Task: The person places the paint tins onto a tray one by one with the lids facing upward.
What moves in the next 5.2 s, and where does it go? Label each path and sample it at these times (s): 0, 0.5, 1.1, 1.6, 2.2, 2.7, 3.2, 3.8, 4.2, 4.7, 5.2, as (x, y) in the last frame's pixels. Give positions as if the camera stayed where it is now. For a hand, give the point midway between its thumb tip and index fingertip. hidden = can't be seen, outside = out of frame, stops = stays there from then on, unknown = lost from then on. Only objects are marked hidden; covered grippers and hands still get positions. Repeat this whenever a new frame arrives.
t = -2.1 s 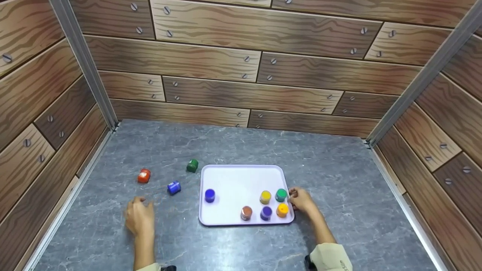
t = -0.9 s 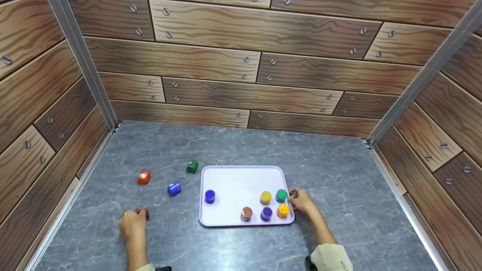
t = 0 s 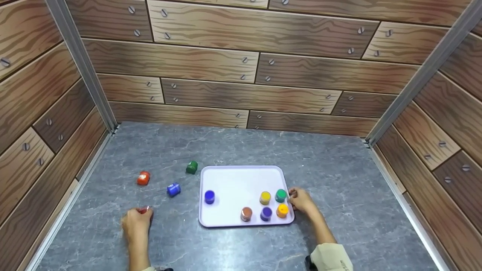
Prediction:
dark red paint tin: (143, 212) (150, 207) (161, 205) (171, 203) (182, 201) (192, 202) (202, 204) (208, 208) (210, 212) stops
left hand: (157, 212) (163, 208) (174, 203) (183, 200) (193, 199) (203, 201) (211, 204) (217, 209) (218, 213) (218, 210) (202, 197)

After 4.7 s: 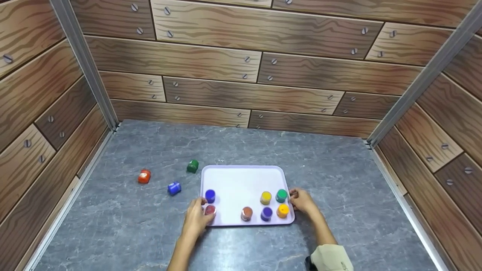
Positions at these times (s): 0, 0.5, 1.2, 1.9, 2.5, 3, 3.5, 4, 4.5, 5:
blue paint tin: (174, 188) (174, 188) (174, 187) (174, 187) (175, 187) (176, 188) (179, 188) (186, 189) (195, 193) (203, 196)
left hand: (218, 209) (202, 196) (185, 186) (187, 186) (187, 189) (188, 190) (191, 189) (198, 192) (206, 194) (214, 198)

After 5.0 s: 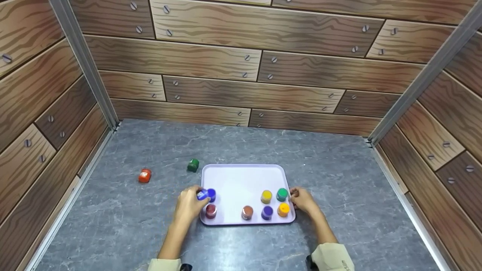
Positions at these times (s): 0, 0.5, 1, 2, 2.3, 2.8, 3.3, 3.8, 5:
blue paint tin: (203, 195) (211, 197) (219, 200) (230, 206) (232, 207) (233, 209) (234, 211) stops
left hand: (214, 197) (222, 198) (230, 200) (240, 207) (241, 208) (241, 210) (241, 212) (242, 208) (203, 165)

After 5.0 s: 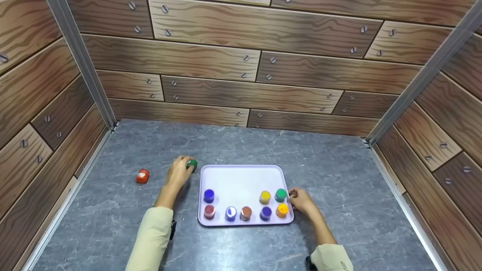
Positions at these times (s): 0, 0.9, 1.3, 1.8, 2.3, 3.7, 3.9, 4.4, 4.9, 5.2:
dark green paint tin: (192, 165) (193, 166) (193, 168) (193, 169) (193, 170) (194, 172) (196, 172) (203, 175) (213, 180) (218, 183)
left hand: (202, 166) (200, 169) (200, 169) (202, 172) (202, 173) (204, 176) (206, 176) (213, 179) (223, 183) (228, 185)

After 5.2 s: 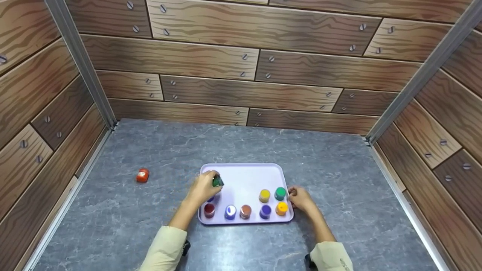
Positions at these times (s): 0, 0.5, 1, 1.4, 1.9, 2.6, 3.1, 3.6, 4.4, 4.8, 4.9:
dark green paint tin: (218, 181) (224, 186) (227, 189) (228, 193) stops
left hand: (227, 184) (233, 188) (236, 191) (237, 196) (237, 197) (222, 177) (177, 163) (156, 169) (156, 176) stops

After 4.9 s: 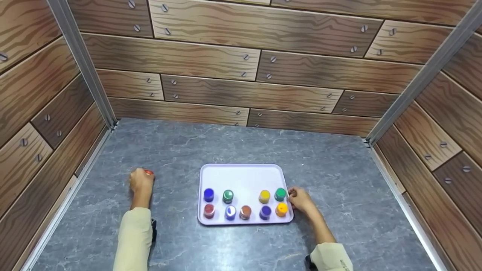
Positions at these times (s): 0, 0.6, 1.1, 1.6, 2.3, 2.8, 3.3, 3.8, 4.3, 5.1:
orange-red paint tin: (148, 174) (163, 165) (172, 168) (183, 167) (195, 166) (203, 169) (204, 171) (205, 172) (208, 176) (209, 178)
left hand: (159, 177) (174, 168) (184, 170) (195, 168) (207, 168) (214, 171) (216, 172) (215, 175) (218, 178) (219, 179)

